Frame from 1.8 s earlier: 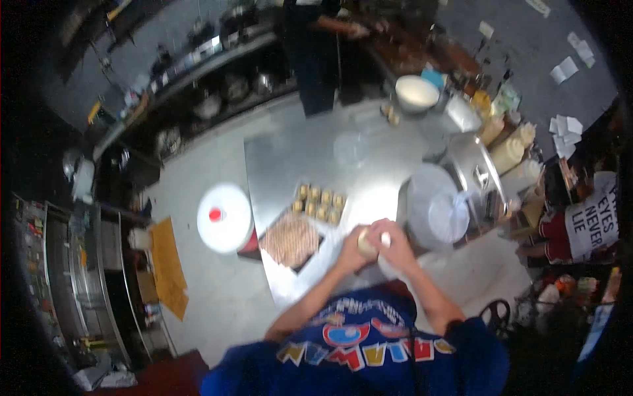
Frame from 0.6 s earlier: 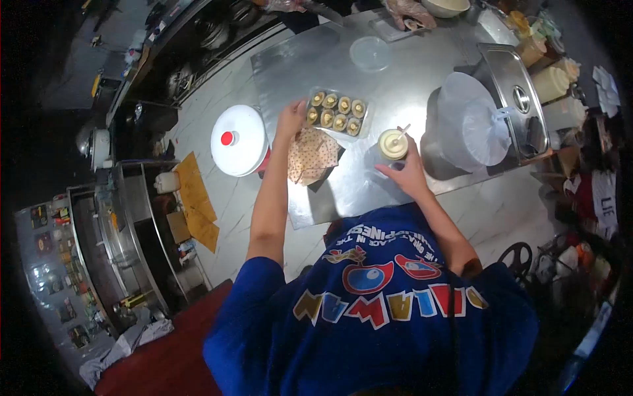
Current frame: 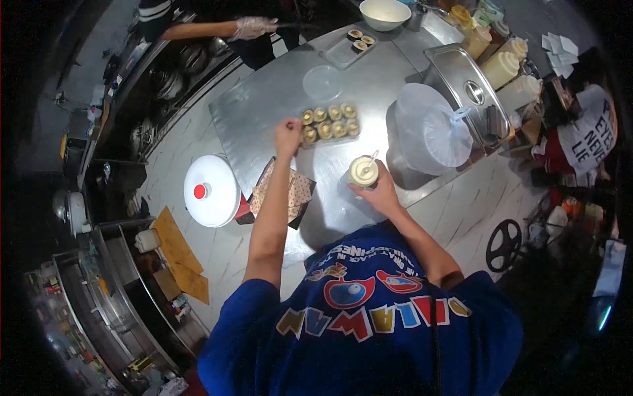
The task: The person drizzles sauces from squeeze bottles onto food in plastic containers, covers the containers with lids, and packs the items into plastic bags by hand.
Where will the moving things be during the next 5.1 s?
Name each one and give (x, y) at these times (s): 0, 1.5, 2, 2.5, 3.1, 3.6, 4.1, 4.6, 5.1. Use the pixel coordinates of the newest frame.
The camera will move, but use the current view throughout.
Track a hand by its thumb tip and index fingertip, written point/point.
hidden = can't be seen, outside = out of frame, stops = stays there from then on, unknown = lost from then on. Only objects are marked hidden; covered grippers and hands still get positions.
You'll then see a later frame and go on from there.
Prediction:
pale yellow sauce squeeze bottle: (363, 173) (337, 157) stops
clear tray of sauce-topped sushi: (329, 124) (355, 110) stops
clear rectangular plastic lid: hidden hidden hidden hidden hidden (617, 227) hidden (605, 247) (521, 289)
clear rectangular plastic lid: hidden hidden hidden hidden hidden (617, 227) hidden (605, 247) (520, 291)
left hand: (300, 121)/(299, 123) (318, 215)/(326, 213) (466, 223)/(460, 216) (546, 208)/(542, 205) (619, 222)/(619, 221) (614, 223)/(615, 223) unknown
right hand: (352, 185)/(363, 160) (415, 251)/(411, 246) (468, 263)/(458, 263) (501, 255)/(494, 256) (545, 255)/(540, 256) (552, 258)/(547, 259) (549, 258)/(545, 259) (538, 259)/(536, 259) (509, 285)/(508, 283)

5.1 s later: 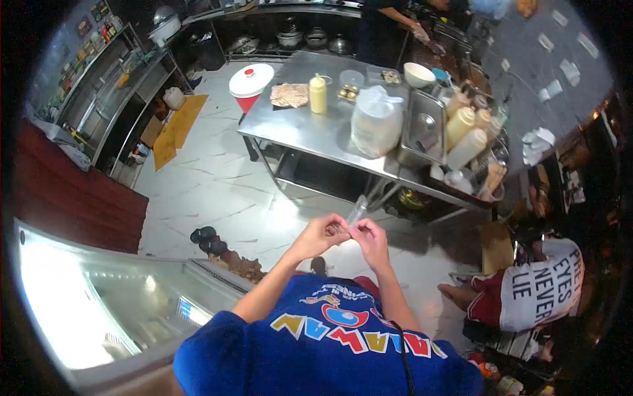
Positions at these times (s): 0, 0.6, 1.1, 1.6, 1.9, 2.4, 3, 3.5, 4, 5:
clear rectangular plastic lid: (357, 212) (258, 84) (275, 45) (259, 38) (251, 42) (264, 45) (239, 26) (236, 23) (238, 21) (254, 56)
clear rectangular plastic lid: (355, 212) (266, 99) (278, 66) (274, 61) (268, 66) (252, 60) (265, 56) (264, 59) (268, 60) (291, 86)
left hand: (349, 240)/(347, 233) (264, 114)/(262, 111) (273, 69)/(272, 66) (254, 61)/(256, 57) (246, 60)/(248, 56) (235, 55)/(236, 50) (239, 46)/(241, 41) (233, 46)/(235, 39) (234, 47)/(236, 39) (278, 73)/(279, 70)
right hand: (353, 231)/(353, 230) (270, 112)/(270, 111) (277, 67)/(278, 67) (258, 60)/(261, 61) (257, 62)/(259, 62) (277, 61)/(277, 62) (240, 50)/(244, 48) (237, 46)/(240, 43) (237, 44)/(240, 42) (255, 75)/(257, 76)

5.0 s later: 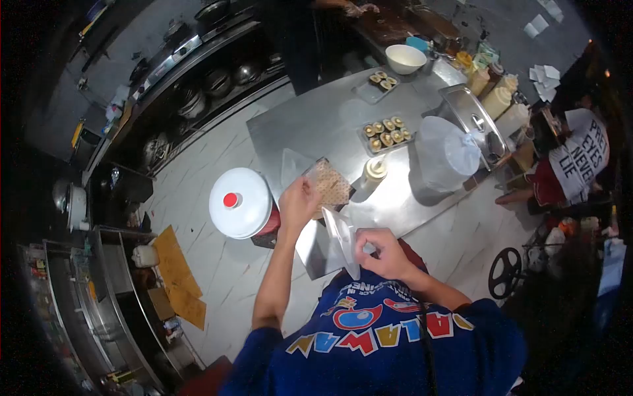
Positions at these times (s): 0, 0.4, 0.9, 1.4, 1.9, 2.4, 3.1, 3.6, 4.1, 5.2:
clear rectangular plastic lid: (342, 241) (431, 162) (397, 121) (387, 130) (382, 138) (374, 138) (370, 140) (382, 141) (381, 137) (379, 144)
clear rectangular plastic lid: (304, 176) (310, 164) stops
left hand: (316, 194)/(309, 187) (327, 148)/(329, 145) (369, 107)/(365, 106) (365, 119)/(362, 119) (357, 130)/(355, 131) (350, 132)/(348, 130) (348, 128)/(348, 127) (345, 128)/(347, 126) (352, 123)/(350, 120) (375, 145)/(371, 124)
right hand: (356, 255)/(362, 254) (439, 162)/(437, 170) (409, 98)/(411, 100) (406, 126)/(409, 123) (401, 129)/(401, 127) (393, 137)/(376, 118) (377, 155)/(360, 129) (366, 159)/(351, 126) (361, 154)/(352, 124) (380, 144)/(388, 126)

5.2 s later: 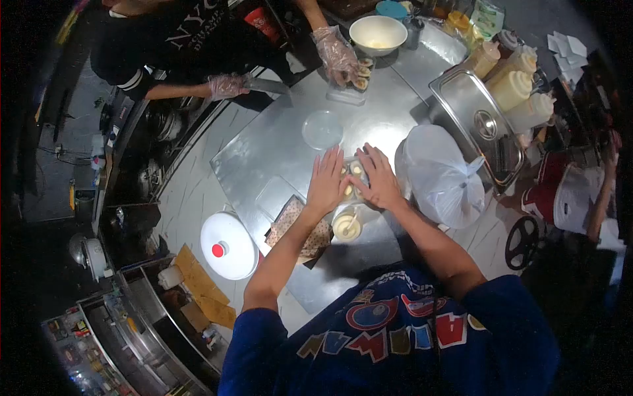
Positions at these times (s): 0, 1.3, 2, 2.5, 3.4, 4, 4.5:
clear tray of sauce-topped sushi: (352, 180) (352, 180) (352, 180) (352, 180) (367, 166) stops
clear rectangular plastic lid: (352, 179) (348, 178) (348, 179) (349, 176) (368, 164) stops
left hand: (349, 178)/(340, 151) (321, 167)/(325, 156) (314, 165)/(315, 155) (319, 166)/(319, 160) (328, 162)/(326, 155) (286, 248)/(278, 241) (289, 247)/(279, 240)
right hand: (353, 179)/(362, 150) (338, 202)/(341, 159) (326, 205)/(322, 163) (329, 202)/(326, 162) (386, 208)/(386, 195) (380, 212)/(381, 204) (379, 214)/(380, 205)

